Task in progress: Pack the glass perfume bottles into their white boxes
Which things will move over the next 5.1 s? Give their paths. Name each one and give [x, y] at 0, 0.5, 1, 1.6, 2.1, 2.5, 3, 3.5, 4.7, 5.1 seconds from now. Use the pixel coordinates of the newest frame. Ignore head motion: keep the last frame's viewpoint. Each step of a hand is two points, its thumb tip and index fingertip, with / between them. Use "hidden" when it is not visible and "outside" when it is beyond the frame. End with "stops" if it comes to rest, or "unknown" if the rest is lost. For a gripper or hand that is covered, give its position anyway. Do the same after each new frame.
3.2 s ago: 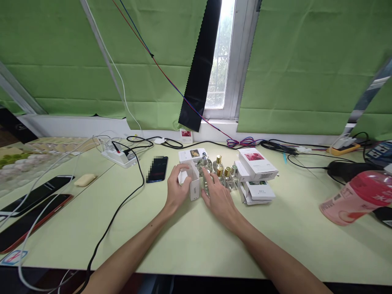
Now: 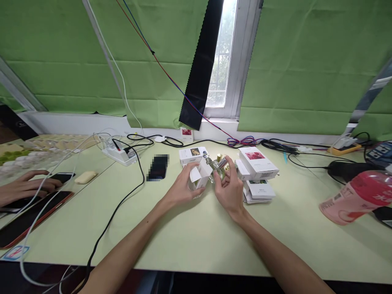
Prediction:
white perfume box with green picture: [200, 176] [202, 177] [203, 179] stops
left hand: [204, 188]/[201, 165] [205, 191]/[200, 164] [207, 193]/[205, 166] [209, 193]/[206, 170] [210, 194]/[205, 170] [212, 195]/[204, 171] stops
right hand: [217, 173]/[225, 157] [226, 169]/[242, 154] [222, 172]/[236, 155] [220, 172]/[231, 156] [218, 172]/[227, 157] [215, 174]/[223, 159] [214, 174]/[222, 159] stops

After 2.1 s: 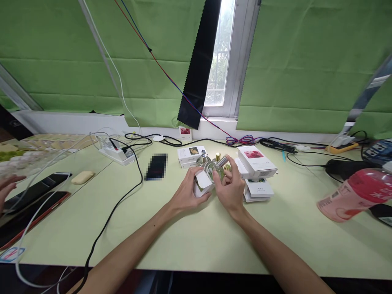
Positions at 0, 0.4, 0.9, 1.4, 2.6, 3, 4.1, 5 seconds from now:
right hand: [216, 171]/[225, 156] [214, 173]/[221, 158] [213, 173]/[220, 158] [211, 174]/[218, 159] [210, 174]/[217, 161] [212, 173]/[218, 160] [211, 174]/[219, 160] [212, 175]/[217, 165]

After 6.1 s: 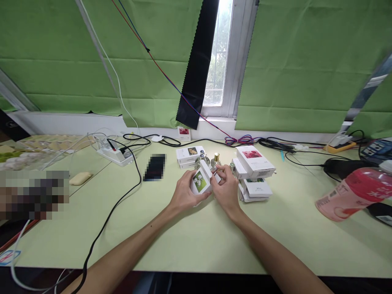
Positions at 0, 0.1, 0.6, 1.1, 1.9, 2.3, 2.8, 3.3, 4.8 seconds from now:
glass perfume bottle with silver cap: [213, 172] [213, 172] hidden hidden hidden hidden hidden [204, 177] [199, 175]
left hand: [210, 191]/[202, 174] [210, 191]/[202, 174] [210, 191]/[202, 174] [210, 191]/[202, 174] [210, 191]/[202, 174] [210, 191]/[202, 174] [209, 190]/[202, 171] [209, 188]/[203, 169] [208, 185]/[197, 163]
right hand: [211, 174]/[214, 169] [212, 173]/[214, 170] [212, 173]/[212, 172] [212, 175]/[210, 173] [212, 177]/[206, 179] [211, 178]/[206, 183] [209, 173]/[207, 185] [210, 173]/[202, 169] [206, 178]/[197, 169]

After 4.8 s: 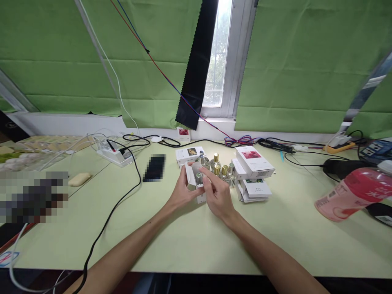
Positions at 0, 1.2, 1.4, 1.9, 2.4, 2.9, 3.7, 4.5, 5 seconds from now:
right hand: [205, 178]/[197, 169] [212, 174]/[206, 175] [213, 173]/[206, 174] [212, 174]/[206, 173] [209, 175]/[203, 169] [208, 177]/[200, 173] [211, 176]/[203, 173] [209, 177]/[203, 168] [211, 177]/[202, 168]

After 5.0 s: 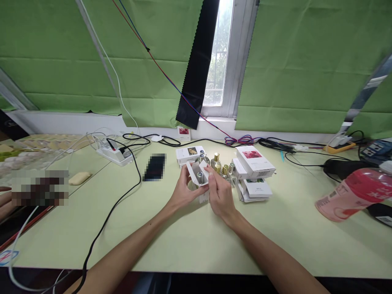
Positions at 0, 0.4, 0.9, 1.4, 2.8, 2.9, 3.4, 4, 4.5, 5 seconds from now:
left hand: [209, 184]/[198, 165] [208, 185]/[191, 160] [201, 181]/[197, 167] [196, 177]/[199, 177] [200, 176]/[197, 177] [200, 176]/[197, 177] [198, 176]/[197, 177] [199, 176]/[197, 176] [198, 176]/[198, 176] [200, 177]/[200, 170]

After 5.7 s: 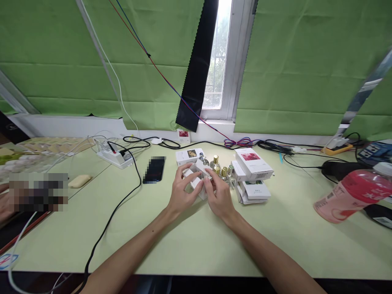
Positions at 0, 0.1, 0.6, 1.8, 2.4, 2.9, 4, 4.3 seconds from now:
left hand: [201, 180]/[202, 173] [201, 180]/[202, 173] [199, 178]/[200, 170] [183, 165]/[190, 168] [186, 169]/[194, 170] [184, 167]/[194, 168] [189, 169]/[196, 171] [189, 169]/[196, 171]
right hand: [207, 179]/[203, 170] [206, 179]/[203, 169] [208, 176]/[205, 167] [216, 172]/[212, 169] [217, 172]/[213, 169] [218, 172]/[214, 171] [217, 174]/[208, 173] [217, 175]/[208, 173]

